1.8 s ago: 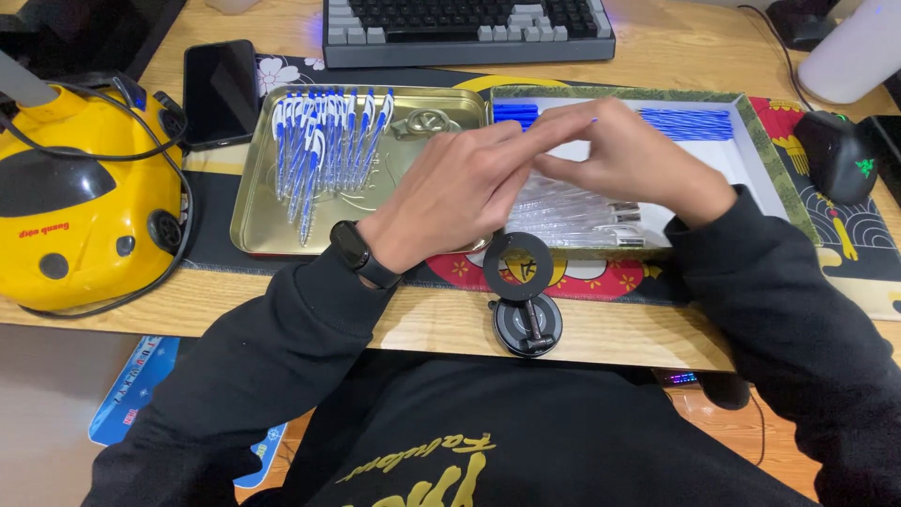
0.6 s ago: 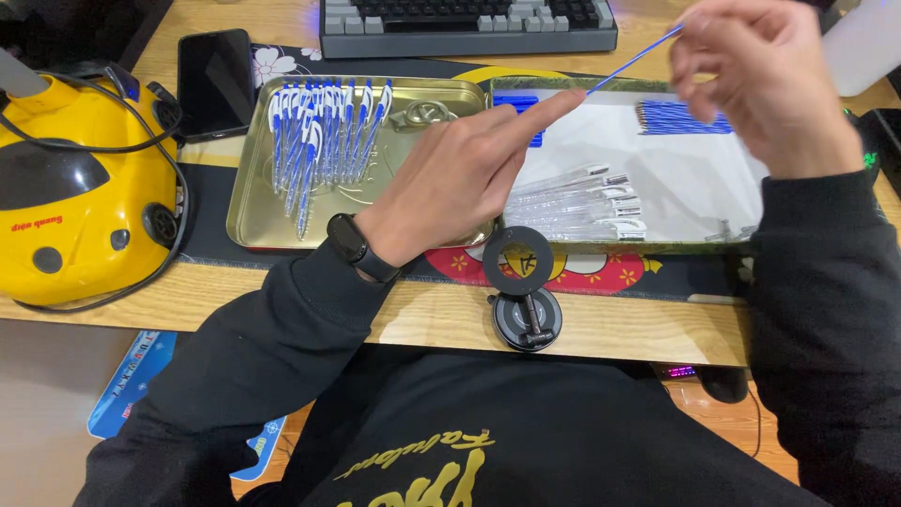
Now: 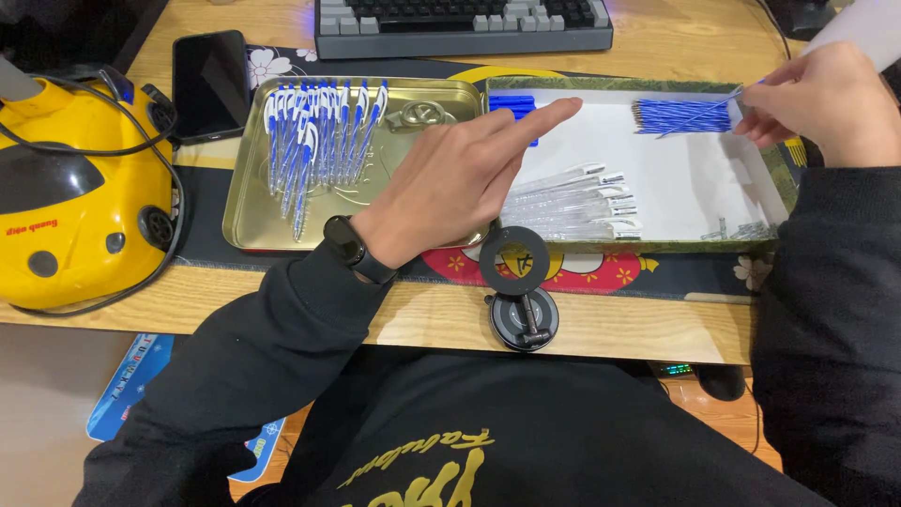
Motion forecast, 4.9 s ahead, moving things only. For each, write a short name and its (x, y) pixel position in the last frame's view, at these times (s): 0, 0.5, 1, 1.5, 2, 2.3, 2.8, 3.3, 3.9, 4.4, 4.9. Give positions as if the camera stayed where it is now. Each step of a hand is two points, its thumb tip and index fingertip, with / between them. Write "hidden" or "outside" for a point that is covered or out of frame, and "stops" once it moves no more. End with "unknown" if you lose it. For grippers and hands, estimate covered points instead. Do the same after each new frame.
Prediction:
thin blue ink refill: (700, 114) (694, 135) (667, 123) (665, 128) hidden hidden hidden hidden hidden (687, 132) (687, 132)
clear pen barrel with white clip: hidden hidden hidden (549, 137) (540, 148) (526, 144) (530, 146) (533, 144) (549, 139) (549, 154) (577, 164)
left hand: (520, 147)/(568, 97) (528, 149)/(569, 96) (523, 145)/(568, 97) (528, 149)/(571, 103) (517, 140)/(549, 133) (518, 133)/(557, 136) (529, 123)/(546, 142) (526, 122)/(540, 144) (541, 142)/(556, 118) (567, 165)/(547, 172) (598, 167)/(562, 183)
right hand: (753, 101)/(754, 116) (693, 144)/(696, 144) (689, 125)/(700, 126) (685, 129)/(696, 135) (575, 162)/(561, 147) (562, 169)/(548, 161) (564, 181)/(548, 172) (566, 179)/(557, 180) (623, 147)/(611, 152) (762, 218)/(741, 217) (743, 244)/(726, 251)

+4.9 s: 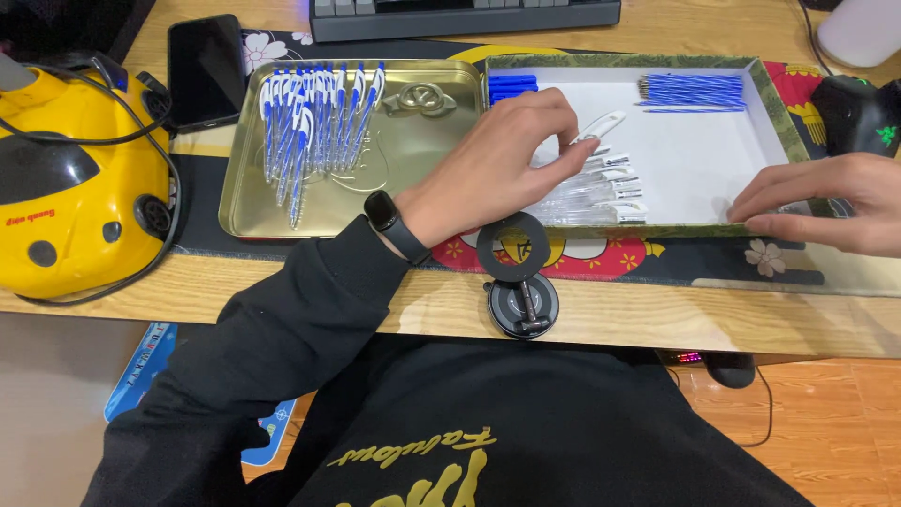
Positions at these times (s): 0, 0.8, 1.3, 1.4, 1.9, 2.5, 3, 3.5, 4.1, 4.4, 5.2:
clear pen barrel with white clip: (574, 142) (596, 167) (568, 166) (565, 167) (552, 160) (549, 156) (544, 157) hidden hidden hidden hidden
blue and white click pen: (367, 110) (367, 110) (367, 110) (367, 110) (367, 110) (367, 110) (367, 110) (367, 110) hidden hidden (442, 61)
left hand: (596, 145)/(560, 163) (624, 167)/(593, 180) (609, 164)/(590, 188) (603, 159)/(582, 184) (574, 142)/(552, 157) (563, 143)/(531, 175) (563, 141)/(536, 171) (551, 108)/(537, 129) (393, 83)/(382, 88) (388, 102)/(379, 102) (430, 80)/(451, 73)
right hand: (754, 226)/(736, 233) (686, 100)/(668, 110) (603, 133)/(616, 169) (598, 140)/(586, 165) (576, 163)/(555, 169) (587, 130)/(554, 106) (580, 142)/(550, 143) (570, 156)/(549, 143) (574, 164)/(552, 164) (572, 165)/(547, 161) (573, 158)/(552, 155)

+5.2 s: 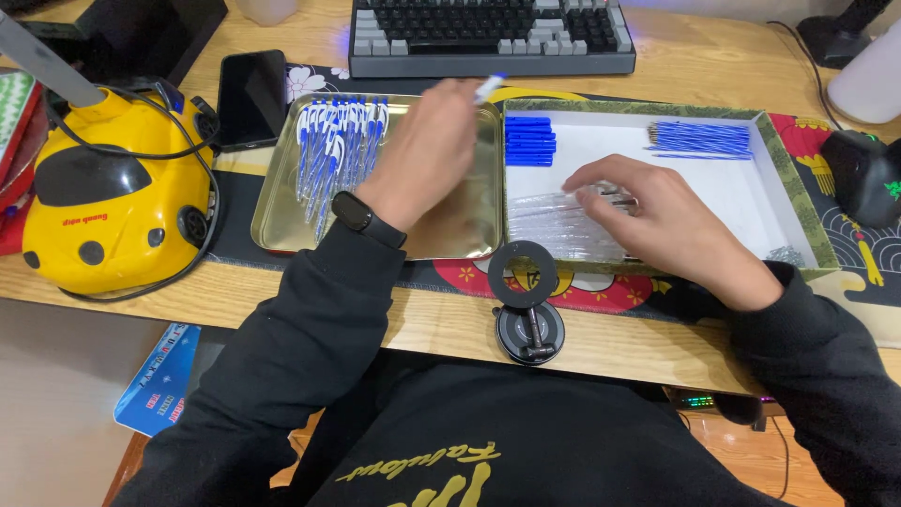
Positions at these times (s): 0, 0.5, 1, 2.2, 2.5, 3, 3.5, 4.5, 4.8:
blue and white click pen: (469, 103) (575, 156) (575, 140) (578, 120) (549, 124) (552, 124) (574, 147) (586, 147) (577, 156)
left hand: (456, 118)/(475, 112) (527, 182)/(585, 139) (558, 152)/(576, 131) (564, 142)/(585, 120) (539, 161)/(556, 104) (543, 175)/(556, 101) (566, 166)/(585, 135) (585, 164)/(608, 119) (575, 164)/(600, 133)
right hand: (586, 196)/(566, 192) (610, 162)/(583, 186) (571, 204)/(554, 209) (588, 140)/(574, 149) (558, 156)/(548, 160) (564, 186)/(561, 201) (619, 127)/(605, 186) (641, 99)/(644, 171) (610, 119)/(614, 171)

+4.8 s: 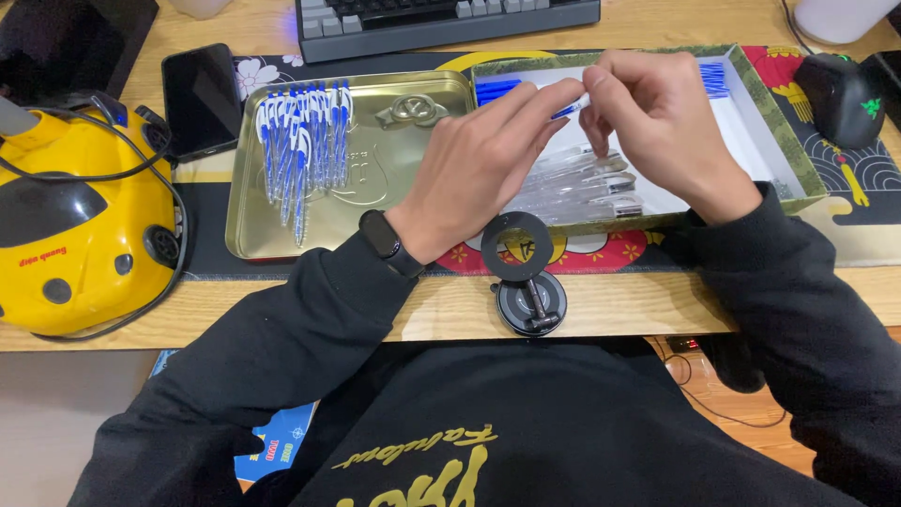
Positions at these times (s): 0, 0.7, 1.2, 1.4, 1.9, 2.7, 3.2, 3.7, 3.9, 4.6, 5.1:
blue and white click pen: (558, 114) (542, 98) (527, 84) (528, 92) (527, 85) (531, 90) stops
left hand: (554, 124)/(577, 87) (546, 115)/(550, 84) (536, 98)/(539, 56) (532, 111)/(541, 67) (515, 115)/(533, 59) (523, 115)/(538, 71) (526, 119)/(537, 73) (523, 119)/(540, 75) (523, 118)/(540, 76) (526, 112)/(537, 80) (526, 109)/(538, 81)
right hand: (585, 70)/(595, 126) (591, 93)/(567, 144) (578, 117)/(579, 157) (568, 116)/(573, 151) (536, 144)/(569, 179) (540, 141)/(578, 179) (550, 134)/(574, 171) (550, 128)/(578, 166) (552, 128)/(585, 169) (552, 125)/(579, 164) (552, 124)/(586, 165)

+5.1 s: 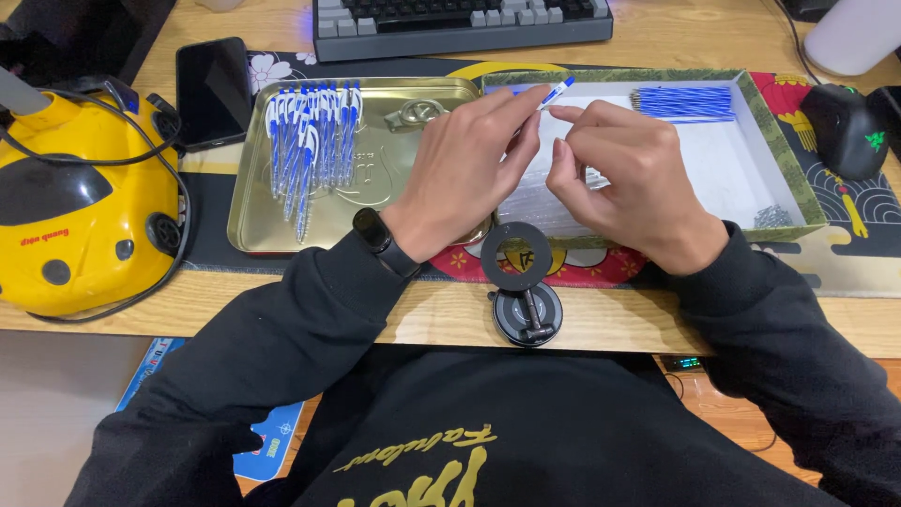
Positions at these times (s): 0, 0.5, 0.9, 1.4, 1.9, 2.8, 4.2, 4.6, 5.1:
blue and white click pen: (538, 107) (543, 112) (543, 116) (541, 109) (536, 110) (534, 111) (558, 120) (564, 122) (541, 118)
left hand: (536, 121)/(549, 94) (537, 125)/(556, 101) (540, 129)/(554, 105) (537, 125)/(552, 101) (532, 121)/(547, 101) (531, 124)/(541, 114) (547, 131)/(580, 105) (556, 131)/(581, 106) (543, 116)/(566, 106)
right hand: (561, 137)/(592, 180) (546, 151)/(576, 187) (548, 152)/(582, 190) (554, 147)/(581, 184) (541, 153)/(560, 199) (534, 159)/(554, 205) (599, 82)/(606, 153) (600, 66)/(654, 144) (570, 123)/(587, 177)

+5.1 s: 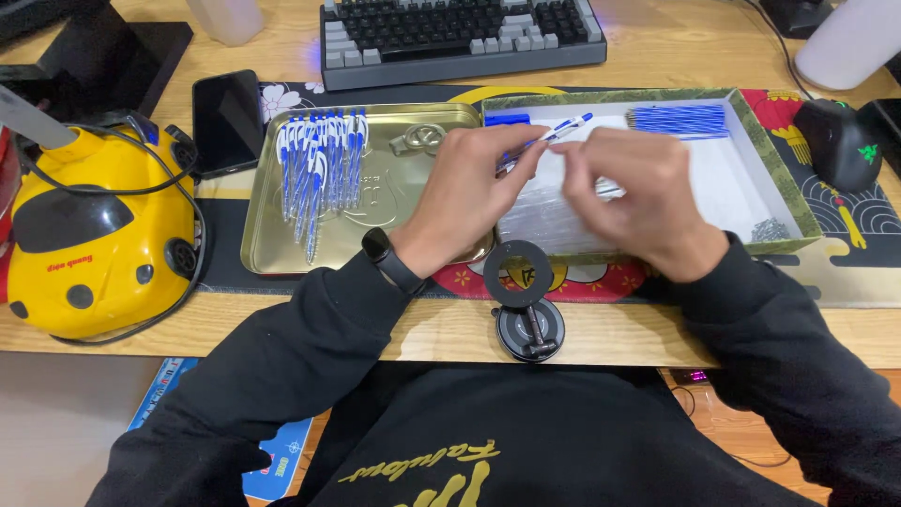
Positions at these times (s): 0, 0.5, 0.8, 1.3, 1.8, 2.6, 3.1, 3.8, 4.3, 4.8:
blue and white click pen: (536, 145) (529, 150) (529, 147) (542, 153) (560, 153) (569, 150) (555, 139) hidden hidden (540, 160)
blue pen plunger: hidden hidden hidden hidden hidden (616, 128) (605, 110) (567, 154) (542, 182) (506, 183)
left hand: (538, 143)/(560, 133) (538, 143)/(558, 149) (534, 142)/(553, 146) (534, 168)/(550, 153) (545, 164)/(573, 140) (528, 178)/(597, 125) (543, 157)/(585, 122) (544, 157)/(585, 122) (532, 145)/(570, 109) (530, 147)/(572, 106)
right hand: (564, 150)/(583, 200) (551, 163)/(578, 212) (553, 160)/(578, 207) (563, 158)/(580, 197) (594, 104)/(648, 164) (615, 88)/(643, 147) (623, 94)/(617, 107) (610, 126)/(597, 139) (560, 182)/(543, 180) (525, 177)/(528, 163)

